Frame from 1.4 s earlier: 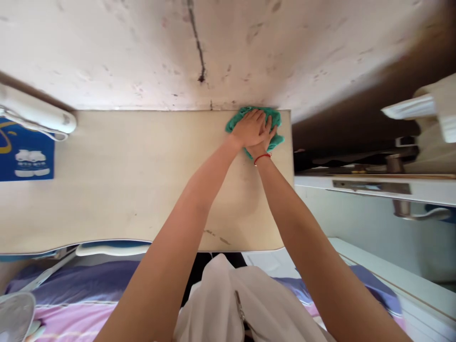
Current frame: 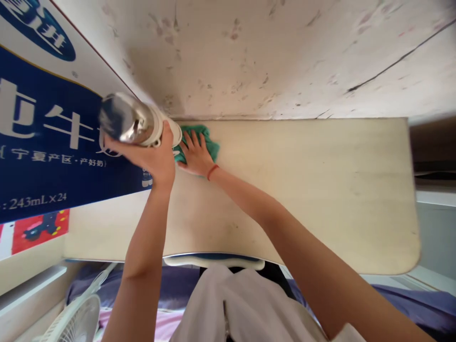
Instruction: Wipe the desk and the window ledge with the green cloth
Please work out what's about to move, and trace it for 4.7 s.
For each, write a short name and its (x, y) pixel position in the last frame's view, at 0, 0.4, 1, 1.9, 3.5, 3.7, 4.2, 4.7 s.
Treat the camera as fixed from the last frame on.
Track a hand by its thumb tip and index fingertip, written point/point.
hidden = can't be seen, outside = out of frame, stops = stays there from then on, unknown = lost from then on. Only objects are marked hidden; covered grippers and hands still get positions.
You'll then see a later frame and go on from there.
green cloth: (197, 145) (186, 152) (256, 133) (190, 177) (342, 193) (211, 192) (319, 198) (325, 217)
white thermos with steel cap: (141, 124) (109, 155) (143, 152) (134, 135) (183, 126) stops
left hand: (166, 120)/(121, 116) (145, 169)/(39, 175) (160, 175)/(75, 169) (147, 129)/(69, 134) unknown
right hand: (177, 162)/(178, 139) (170, 176)/(162, 165) (251, 142)/(249, 126) (192, 180)/(181, 169) (330, 196)/(325, 183) (210, 208)/(199, 197) (321, 210)/(311, 192) (312, 225)/(307, 206)

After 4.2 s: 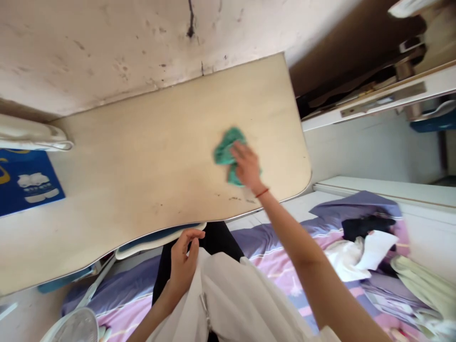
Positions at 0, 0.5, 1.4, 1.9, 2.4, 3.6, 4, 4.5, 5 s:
green cloth: (232, 155) (239, 169) (302, 172) (261, 183) (209, 197) (193, 168) (215, 178) (197, 108) (235, 195)
left hand: (196, 236)/(201, 235) (200, 246)/(206, 245) (217, 242)/(219, 242) (242, 225)/(238, 217) (194, 211)/(177, 202) (202, 170)/(192, 154) (221, 177)/(215, 162) (209, 113)/(198, 93) (243, 201)/(238, 184)
right hand: (236, 164)/(226, 152) (231, 179)/(226, 165) (300, 178)/(294, 166) unknown

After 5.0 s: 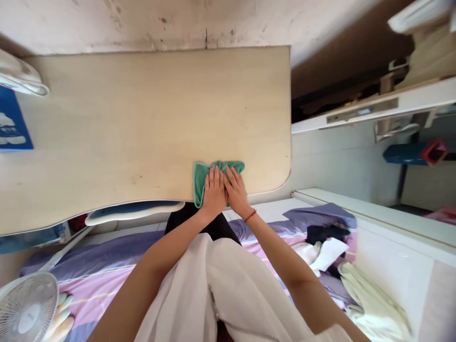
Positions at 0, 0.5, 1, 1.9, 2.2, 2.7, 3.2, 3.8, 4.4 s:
green cloth: (217, 181) (226, 79) (241, 161) (247, 79) (256, 166) (269, 107) (269, 86) (243, 175) (202, 95)
left hand: (224, 187)/(222, 171) (236, 73)/(230, 53) (250, 168)/(244, 150) (262, 81)/(255, 57) (265, 172)/(260, 156) (280, 101)/(277, 86) (281, 93)/(281, 67) (241, 192)/(242, 175) (207, 100)/(203, 81)
right hand: (226, 185)/(219, 174) (230, 66)/(227, 61) (249, 164)/(239, 153) (255, 76)/(249, 65) (265, 169)/(254, 161) (275, 98)/(268, 93) (277, 87)/(272, 75) (241, 190)/(234, 180) (204, 98)/(198, 88)

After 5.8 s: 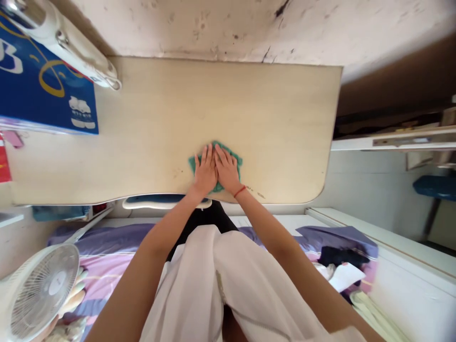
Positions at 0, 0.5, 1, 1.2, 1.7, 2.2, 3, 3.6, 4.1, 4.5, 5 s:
green cloth: (216, 165) (208, 83) (195, 175) (195, 184) (178, 86) (174, 132) (156, 87) (149, 163) (136, 132) (134, 121) (135, 121)
white thermos with steel cap: (67, 42) (67, 42) (67, 42) (67, 42) (67, 42) (67, 42) (67, 42) (67, 42) (67, 42) (78, 44) (203, 59)
left hand: (215, 166)/(216, 150) (212, 69)/(214, 57) (195, 176)/(200, 160) (190, 188)/(194, 173) (176, 70)/(177, 66) (171, 133)/(172, 117) (152, 80)/(150, 67) (144, 165)/(146, 148) (130, 129)/(133, 117) (128, 115)/(127, 106) (127, 117)/(123, 101)
right hand: (215, 164)/(210, 152) (205, 70)/(204, 64) (197, 174)/(192, 164) (193, 186)/(187, 177) (172, 74)/(171, 73) (169, 132)/(165, 122) (142, 76)/(143, 74) (145, 163)/(139, 156) (128, 129)/(126, 125) (93, 79)/(97, 49) (179, 78)/(208, 57)

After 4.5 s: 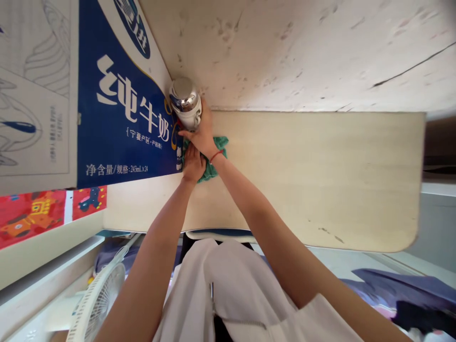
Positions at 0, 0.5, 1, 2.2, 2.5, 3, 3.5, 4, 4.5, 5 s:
green cloth: (207, 157) (208, 157) (208, 158) (200, 142) (202, 179) (137, 178) (181, 184) (156, 184) (130, 177) (128, 180)
white thermos with steel cap: (187, 105) (298, 115) (330, 112) stops
small pink tag with string: (115, 174) (115, 174) (115, 174) (115, 174) (115, 174) (115, 174) (115, 174) (118, 205) (121, 246) (112, 286)
left hand: (205, 152)/(201, 144) (202, 154)/(200, 141) (201, 157)/(199, 143) (199, 155)/(196, 141) (201, 191)/(200, 179) (148, 188)/(132, 176) (184, 196)/(182, 184) (117, 168)/(115, 164) (116, 240)/(124, 241) (105, 281)/(120, 280)
right hand: (185, 127)/(195, 104) (261, 125)/(295, 110) (257, 149)/(272, 136) (199, 157)/(191, 148) (202, 196)/(194, 188) (139, 192)/(132, 188) (188, 202)/(181, 193) (146, 199)/(145, 179) (123, 191)/(114, 178) (127, 194)/(117, 181)

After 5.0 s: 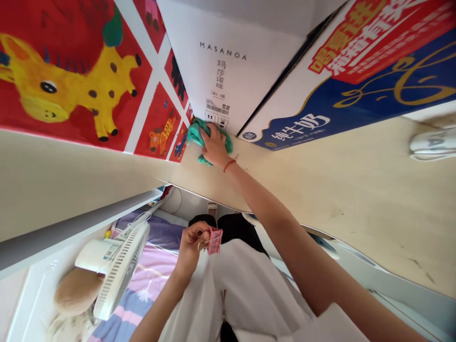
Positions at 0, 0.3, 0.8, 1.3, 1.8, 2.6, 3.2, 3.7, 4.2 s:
green cloth: (209, 141) (190, 181) (170, 200) (208, 150) (271, 187) (402, 226) (246, 156) (346, 184) (312, 108)
small pink tag with string: (214, 240) (209, 236) (203, 248) (217, 245) (235, 253) (202, 170) (205, 147) (207, 128) (207, 128)
left hand: (213, 232)/(211, 238) (210, 229)/(205, 234) (206, 239)/(201, 240) (220, 234)/(212, 241) (238, 240)/(229, 249) (196, 170)/(197, 168) (199, 133)/(200, 133) (207, 142)/(199, 129) (359, 173)/(375, 158)
right hand: (203, 154)/(196, 138) (187, 190)/(179, 182) (180, 206)/(175, 194) (207, 160)/(203, 145) (266, 195)/(265, 189) (375, 227)/(393, 221) (254, 163)/(243, 152) (336, 191)/(336, 178) (315, 108)/(313, 92)

